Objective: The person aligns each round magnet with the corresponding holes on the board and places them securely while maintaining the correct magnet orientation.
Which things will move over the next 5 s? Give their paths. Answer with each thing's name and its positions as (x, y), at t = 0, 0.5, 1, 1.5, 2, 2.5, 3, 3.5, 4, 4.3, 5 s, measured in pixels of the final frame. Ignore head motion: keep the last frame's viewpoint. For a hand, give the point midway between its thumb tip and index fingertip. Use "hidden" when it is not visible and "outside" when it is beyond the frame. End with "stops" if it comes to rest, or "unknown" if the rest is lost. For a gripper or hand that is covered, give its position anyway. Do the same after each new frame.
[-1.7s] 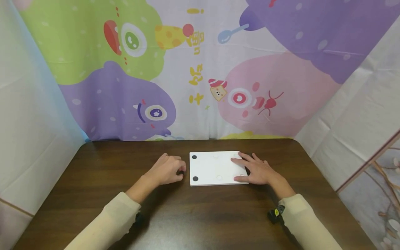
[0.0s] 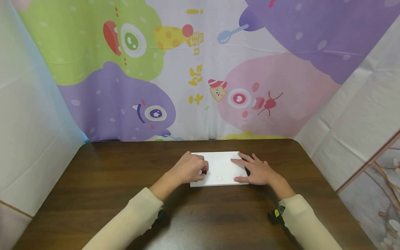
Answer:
round black magnet: (204, 172) (210, 173) (214, 175) (217, 176) (219, 177) stops
left hand: (202, 171) (209, 171) (212, 172) (215, 174) (218, 175) (217, 176) (217, 176) (217, 176) (215, 175) (213, 172) (204, 169)

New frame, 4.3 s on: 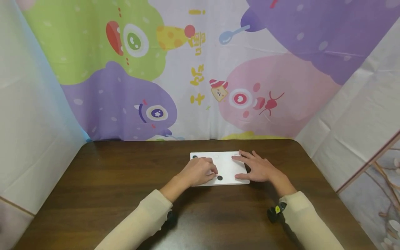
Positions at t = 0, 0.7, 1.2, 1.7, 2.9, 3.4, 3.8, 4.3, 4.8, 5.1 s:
left hand: (214, 172) (204, 169) (195, 166) (196, 165) (196, 166) stops

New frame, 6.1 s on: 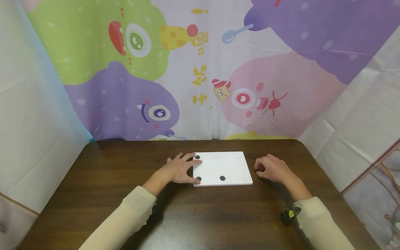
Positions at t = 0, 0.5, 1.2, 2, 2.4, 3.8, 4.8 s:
round black magnet: (259, 169) (259, 169) (258, 165) (249, 162) (244, 161) (228, 153) (220, 152)
right hand: (253, 171) (252, 171) (250, 166) (241, 163) (237, 162) (222, 155) (215, 154)

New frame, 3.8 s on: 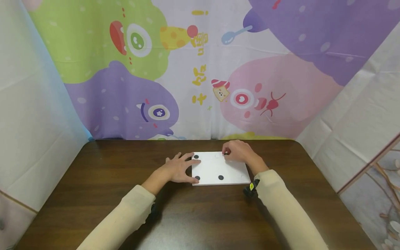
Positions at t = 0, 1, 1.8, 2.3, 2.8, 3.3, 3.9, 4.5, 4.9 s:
round black magnet: (227, 153) (219, 152) (218, 154) stops
right hand: (221, 155) (214, 153) (213, 155) (214, 155) (213, 156) (212, 155) (213, 152) (217, 151) (221, 150)

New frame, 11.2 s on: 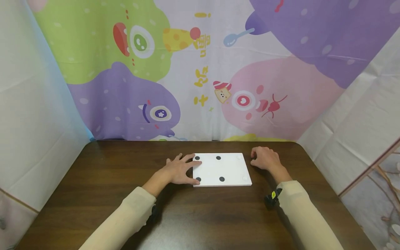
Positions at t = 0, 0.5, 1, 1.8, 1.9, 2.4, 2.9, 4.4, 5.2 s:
round black magnet: (254, 158) (253, 155) (250, 155) (242, 155) (241, 155) stops
right hand: (248, 158) (247, 156) (244, 155) (237, 156) (236, 155) (234, 156) (235, 156) (239, 155) (247, 155)

